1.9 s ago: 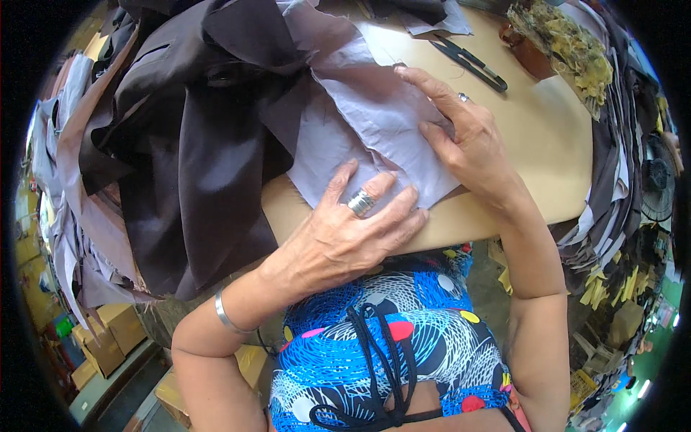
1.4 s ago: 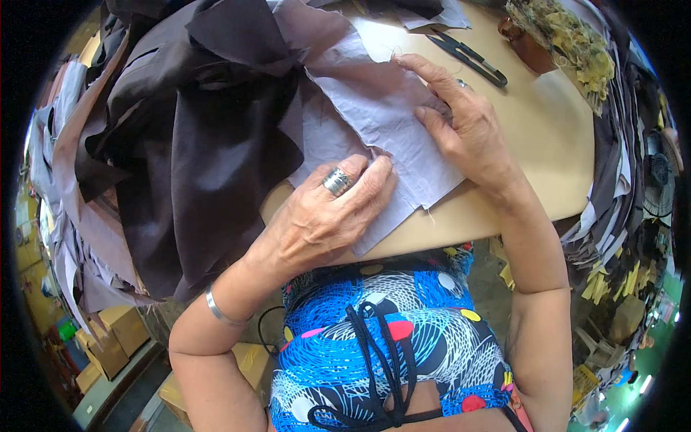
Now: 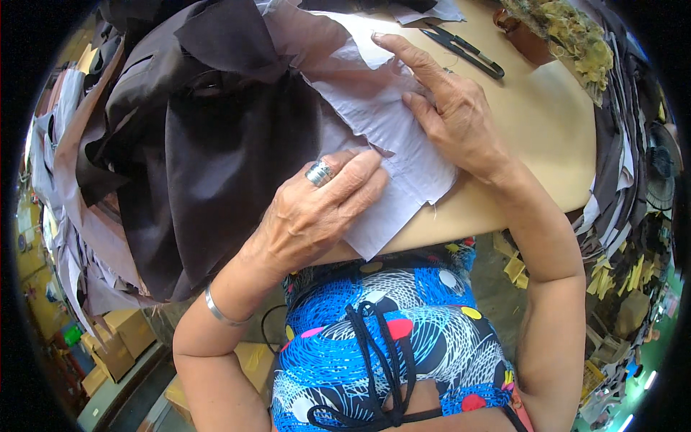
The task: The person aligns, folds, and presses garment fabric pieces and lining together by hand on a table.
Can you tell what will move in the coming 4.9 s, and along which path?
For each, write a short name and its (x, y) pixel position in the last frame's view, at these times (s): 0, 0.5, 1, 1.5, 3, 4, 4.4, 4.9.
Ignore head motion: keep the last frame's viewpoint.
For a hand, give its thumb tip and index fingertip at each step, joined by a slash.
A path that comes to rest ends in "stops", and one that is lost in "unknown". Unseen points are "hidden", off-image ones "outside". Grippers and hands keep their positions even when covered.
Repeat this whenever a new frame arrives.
dark garment with lavender lining: (261, 121) (261, 123) (259, 124) (260, 119) (261, 132) stops
black thread snips: (466, 52) (466, 52) (466, 52) (466, 52) (477, 71) (397, 120) (411, 140) (363, 115)
left hand: (349, 198)/(378, 172) (350, 184)/(374, 155) (360, 217)/(403, 184) (360, 198)/(388, 162) (382, 209)/(404, 171) (394, 221)/(420, 190) (395, 218)/(418, 185) (398, 223)/(420, 198)
right hand: (409, 97)/(381, 40) (409, 98)/(387, 45) (408, 98)/(386, 49) (404, 93)/(377, 44) (483, 79)/(475, 50) (419, 134)/(392, 101) (431, 154)/(412, 129) (392, 129)/(370, 104)

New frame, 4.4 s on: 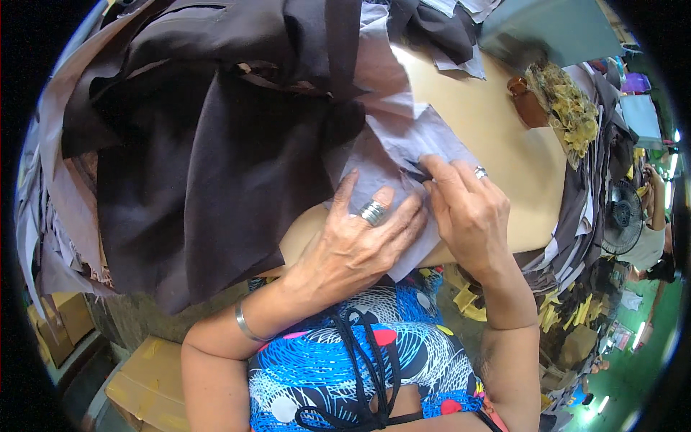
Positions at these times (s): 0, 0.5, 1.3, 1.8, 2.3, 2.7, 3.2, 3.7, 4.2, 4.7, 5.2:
dark garment with lavender lining: (272, 132) (271, 132) (270, 131) (290, 125) (290, 124) (287, 135) (298, 131) stops
black thread snips: (423, 173) (393, 142) (447, 85) (497, 137) stops
left hand: (391, 239)/(417, 213) (393, 245)/(415, 224) (383, 238)/(415, 213) (359, 191)/(383, 174) (358, 213)/(389, 197) (366, 226)/(394, 204) (366, 239)/(394, 218) (378, 234)/(389, 220) (374, 249)/(398, 236) (377, 241)/(406, 225) (360, 221)/(391, 200)
right hand: (436, 188)/(427, 165) (412, 160)/(402, 134) (441, 93)/(435, 61) (425, 115)/(425, 90) (383, 110)/(377, 90) (424, 147)/(416, 91) (434, 155)/(437, 94) (436, 152)/(436, 102) (437, 152)/(435, 102) (436, 151)/(434, 103) (425, 132)/(419, 76)

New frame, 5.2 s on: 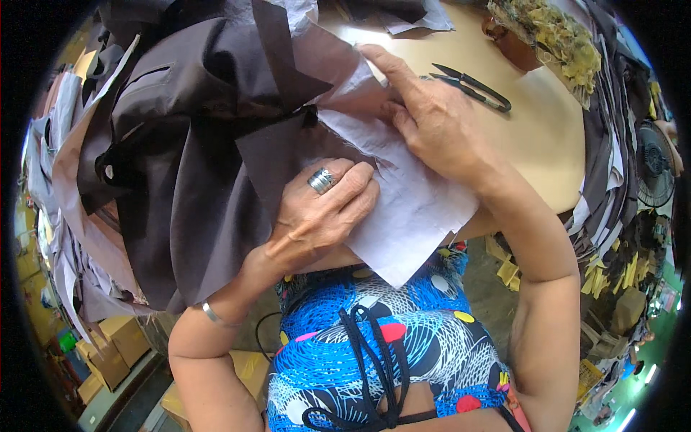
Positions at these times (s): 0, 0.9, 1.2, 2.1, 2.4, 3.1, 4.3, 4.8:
left hand: (347, 211)/(373, 184) (349, 188)/(376, 166) (347, 194)/(368, 167) (340, 193)/(370, 161) (327, 183)/(349, 166) (331, 186)/(363, 169) (316, 176)/(345, 156) (314, 172)/(343, 159)
right hand: (399, 103)/(365, 48) (405, 102)/(375, 48) (413, 99)/(374, 46) (398, 101)/(370, 52) (394, 88)/(361, 31) (387, 87)/(359, 33) (382, 84)/(347, 20) (382, 76)/(345, 20)

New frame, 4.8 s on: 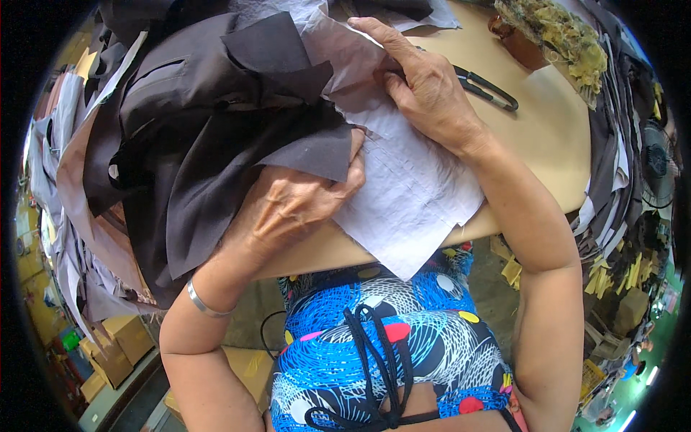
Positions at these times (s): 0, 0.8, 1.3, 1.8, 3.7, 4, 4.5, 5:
dark garment with lavender lining: (268, 127) (262, 126) (254, 117) (259, 118) (265, 117) (264, 113) (261, 110) (261, 105)
left hand: (322, 172)/(351, 158) (331, 173)/(355, 161) (314, 149)/(333, 135) (314, 153)/(334, 136) (330, 158)/(341, 149) (326, 156)/(341, 143) (328, 140)/(355, 121) (328, 140)/(345, 125)
right hand: (390, 76)/(353, 19) (396, 134)/(385, 109) (393, 185)/(385, 164) (436, 217)/(430, 206) (395, 65)/(373, 13) (385, 162)/(372, 149) (394, 156)/(382, 141) (387, 162)/(378, 150)

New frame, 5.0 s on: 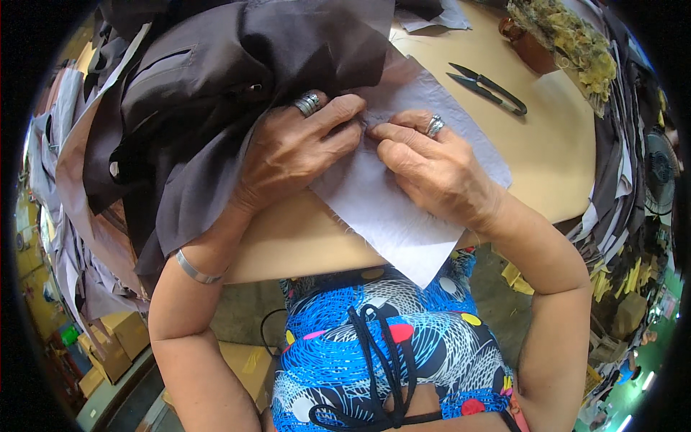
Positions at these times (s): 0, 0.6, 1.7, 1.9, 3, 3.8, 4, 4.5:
dark garment with lavender lining: (265, 103) (240, 109) (231, 106) (305, 109) (261, 108) (251, 90) (244, 99) (253, 104)
left hand: (334, 140)/(351, 125) (346, 81)/(359, 68) (345, 71)/(343, 56) (318, 73)/(300, 53) (223, 86)/(223, 81) (262, 134)/(272, 119) (293, 138)/(296, 123) (243, 158)/(255, 142)
right hand: (394, 164)/(386, 152) (389, 174)/(384, 152) (384, 172)/(383, 154) (390, 175)/(387, 158) (389, 187)/(381, 169) (404, 175)/(388, 164) (406, 177)/(385, 165) (400, 184)/(385, 175)

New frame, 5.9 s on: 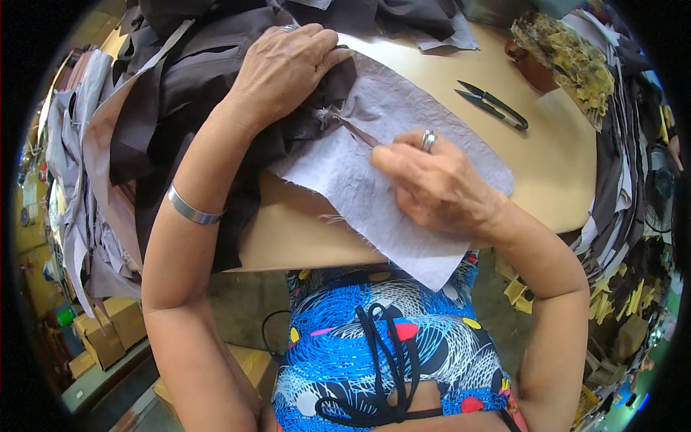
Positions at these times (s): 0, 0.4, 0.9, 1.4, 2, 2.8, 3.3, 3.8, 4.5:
dark garment with lavender lining: (286, 127) (287, 125) (280, 129) (301, 126) (304, 128) (313, 124) (282, 125) (293, 124) (292, 130)
left hand: (343, 51)/(323, 46) (342, 52)/(324, 47) (346, 44)/(337, 21) (318, 135)/(323, 97) (322, 133)/(320, 105) (325, 127)/(328, 97) (343, 184)/(356, 170) (338, 185)/(350, 173) (345, 192)/(361, 182)
right hand: (402, 177)/(377, 160) (369, 178)/(346, 149) (371, 179)/(342, 150) (386, 137)/(363, 111) (370, 73)/(364, 19) (377, 87)/(355, 41) (411, 114)/(392, 67) (398, 95)/(380, 36) (397, 94)/(379, 39)

